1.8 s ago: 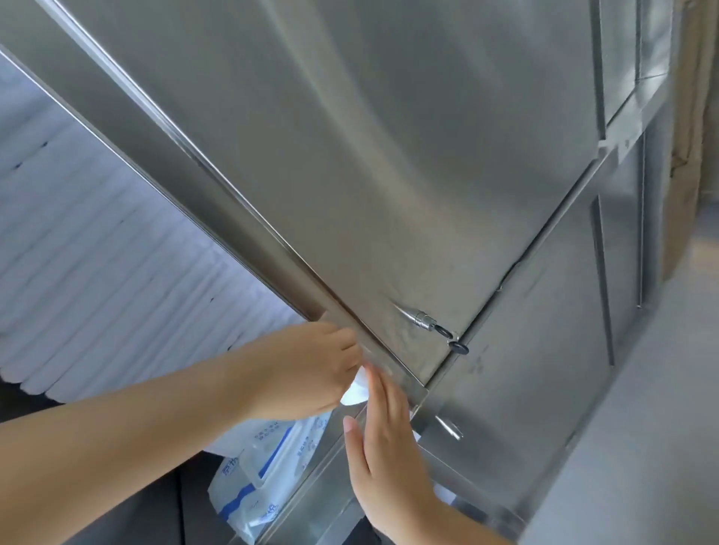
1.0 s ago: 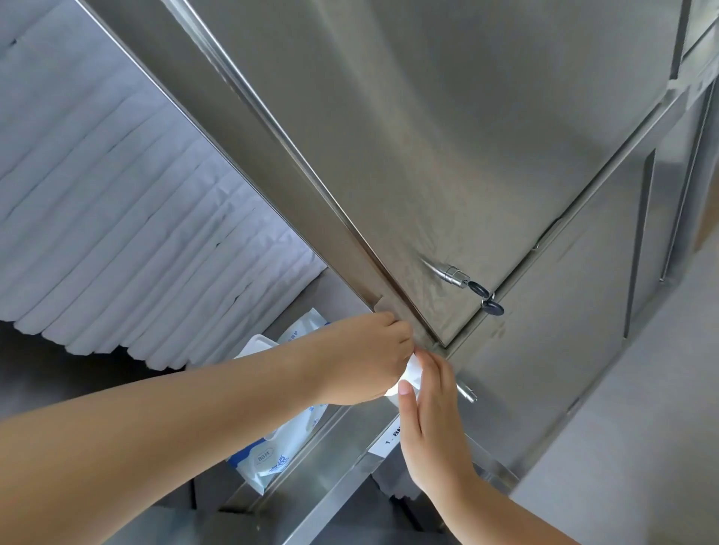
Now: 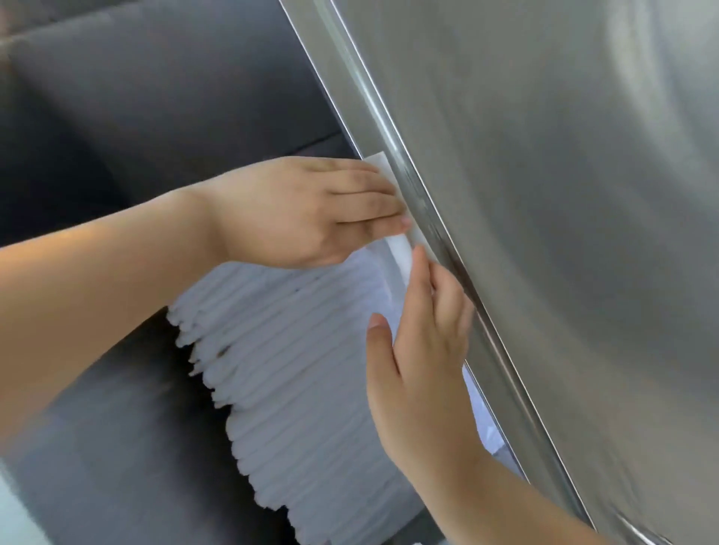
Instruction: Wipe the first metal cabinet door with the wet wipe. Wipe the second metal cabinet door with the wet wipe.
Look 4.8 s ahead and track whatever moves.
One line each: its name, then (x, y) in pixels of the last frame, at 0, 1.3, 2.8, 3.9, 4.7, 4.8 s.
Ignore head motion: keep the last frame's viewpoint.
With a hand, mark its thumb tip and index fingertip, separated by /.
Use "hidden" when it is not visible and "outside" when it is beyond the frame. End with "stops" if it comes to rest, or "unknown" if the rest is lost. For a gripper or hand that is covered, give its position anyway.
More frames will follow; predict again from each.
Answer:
white wet wipe: (399, 238) (374, 189) outside outside outside outside
left hand: (372, 247)/(396, 217) (350, 175)/(375, 157) outside outside outside outside
right hand: (376, 309)/(413, 233) (372, 259)/(388, 192) outside outside outside outside

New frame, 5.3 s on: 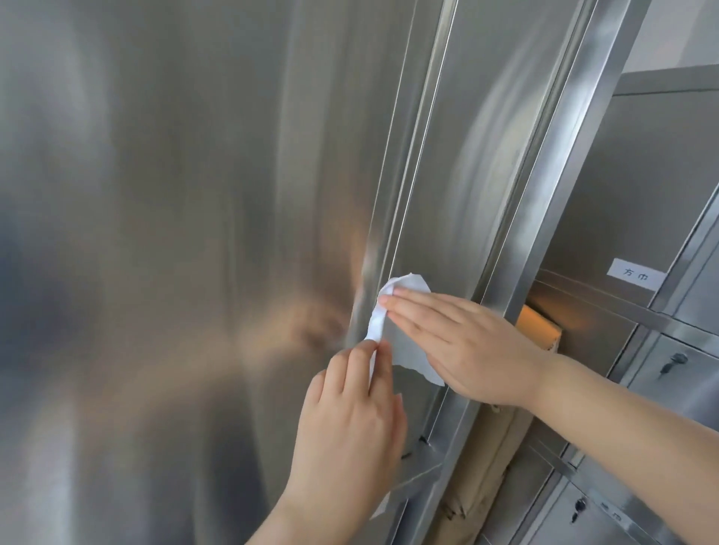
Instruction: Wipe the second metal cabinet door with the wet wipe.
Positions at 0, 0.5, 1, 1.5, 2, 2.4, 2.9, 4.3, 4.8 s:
white wet wipe: (400, 334) (383, 335) (378, 345) (379, 334) (377, 337) (367, 375) (349, 477) (437, 121) outside
left hand: (388, 392)/(375, 353) (397, 387)/(362, 351) (402, 388)/(363, 353) (402, 371)/(361, 344) (419, 364)/(366, 345) (409, 396)/(359, 383) (385, 482)/(338, 476) (474, 176)/(420, 140) (508, 56)/outside
right hand: (429, 330)/(390, 301) (400, 310)/(363, 301) (396, 322)/(364, 324) (383, 311)/(377, 315) (394, 326)/(364, 323) (383, 363)/(358, 356) (373, 480)/(329, 479) (465, 104)/(430, 96) outside

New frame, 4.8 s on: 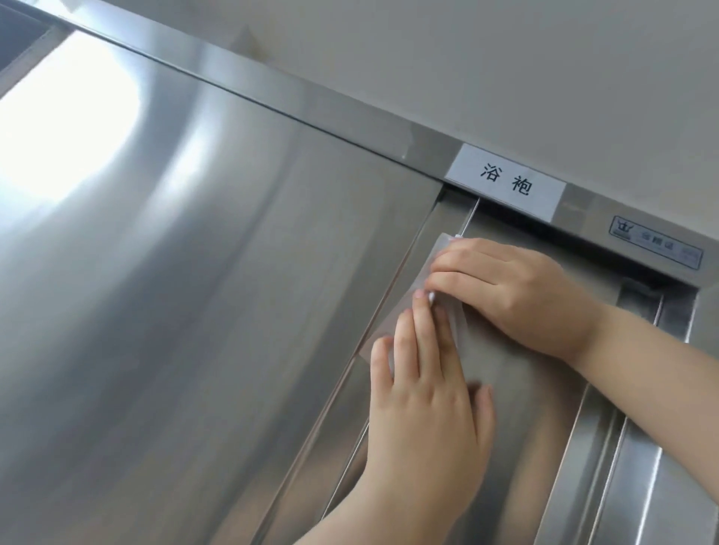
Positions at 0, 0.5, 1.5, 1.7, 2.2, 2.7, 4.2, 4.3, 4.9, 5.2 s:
white wet wipe: (429, 299) (442, 249) (294, 465) outside outside outside (427, 292) (438, 268) (407, 321) (324, 491)
left hand: (470, 390)/(421, 321) (482, 307)/(429, 259) (316, 543)/(270, 462) outside outside outside (443, 345)/(399, 290) (453, 318)/(410, 263) (427, 395)/(378, 333) outside/(300, 490)
right hand: (446, 269)/(433, 272) (460, 228)/(447, 229) (288, 418)/(287, 427) (228, 527)/(233, 537) outside outside (429, 254)/(411, 265) (446, 232)/(425, 240) (413, 283)/(400, 290) (330, 434)/(322, 439)

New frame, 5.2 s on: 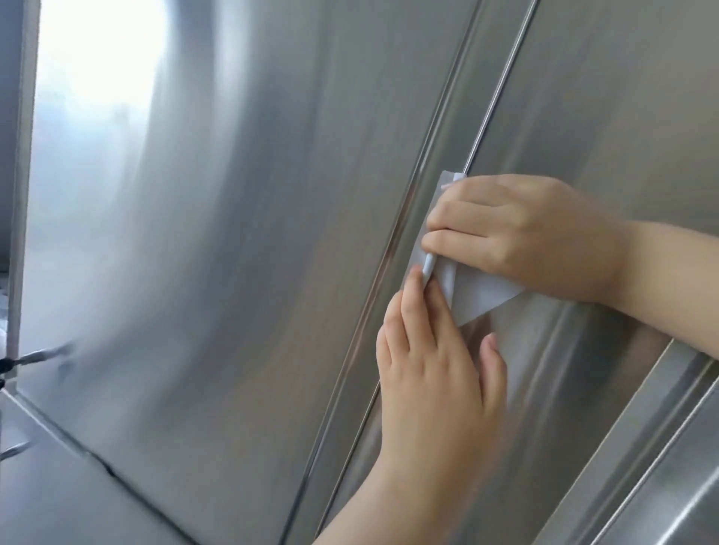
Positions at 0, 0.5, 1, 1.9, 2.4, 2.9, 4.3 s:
white wet wipe: (455, 272) (350, 517) outside (320, 518) (301, 425) (291, 411) (300, 406)
left hand: (485, 338)/(431, 277) outside/(332, 508) outside (270, 498)/(282, 494) (312, 368)/(325, 386) (311, 359)/(341, 386) (289, 384)/(307, 382)
right hand: (454, 221)/(445, 234) (357, 482)/(361, 506) outside (350, 485)/(342, 498) (332, 477)/(320, 460) (285, 457)/(325, 425) (276, 436)/(330, 413)

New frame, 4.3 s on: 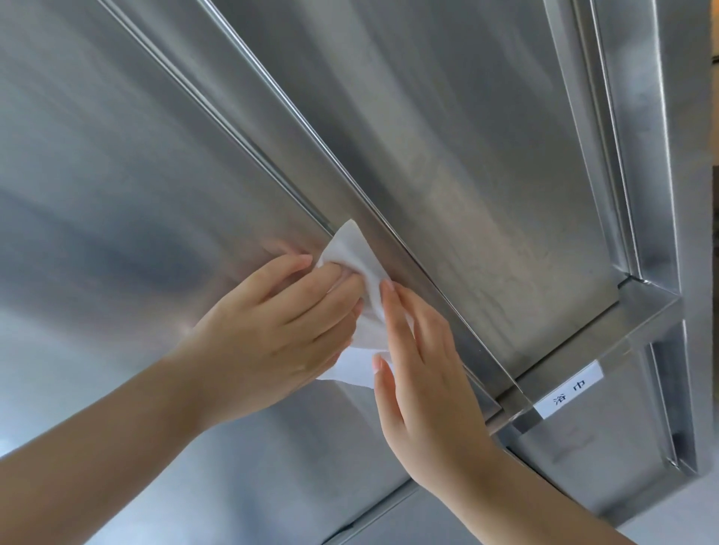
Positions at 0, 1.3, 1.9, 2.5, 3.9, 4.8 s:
white wet wipe: (362, 315) (477, 406) (427, 372) (140, 179) outside (437, 426)
left hand: (333, 318)/(339, 298) (468, 402)/(454, 381) (412, 374)/(395, 362) (112, 154)/(165, 81) outside (439, 435)/(424, 414)
right hand: (382, 351)/(383, 282) (486, 419)/(474, 386) (434, 394)/(430, 347) (173, 219)/(172, 118) outside (439, 446)/(434, 422)

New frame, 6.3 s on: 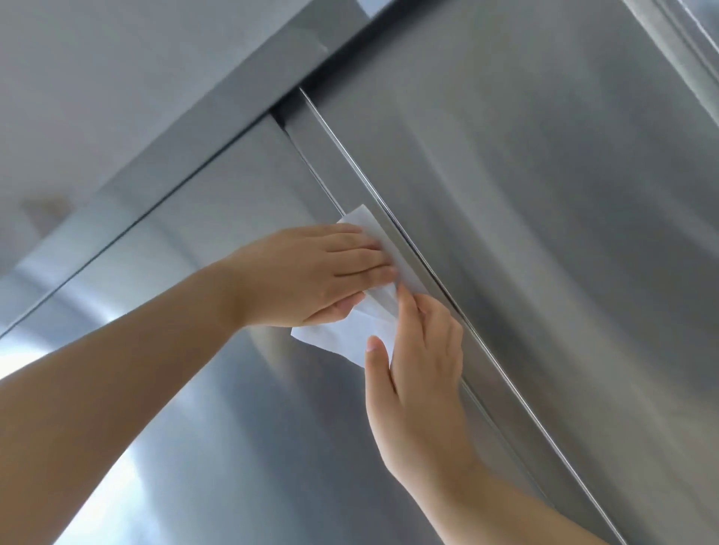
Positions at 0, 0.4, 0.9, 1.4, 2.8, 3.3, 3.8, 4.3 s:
white wet wipe: (368, 299) (284, 220) (328, 268) outside outside outside outside outside
left hand: (361, 281)/(384, 264) (278, 196)/(305, 173) (319, 259)/(343, 232) outside/(509, 494) outside outside outside outside
right hand: (373, 341)/(390, 275) (296, 244)/(307, 181) (328, 311)/(342, 257) outside/(531, 524) outside outside outside outside

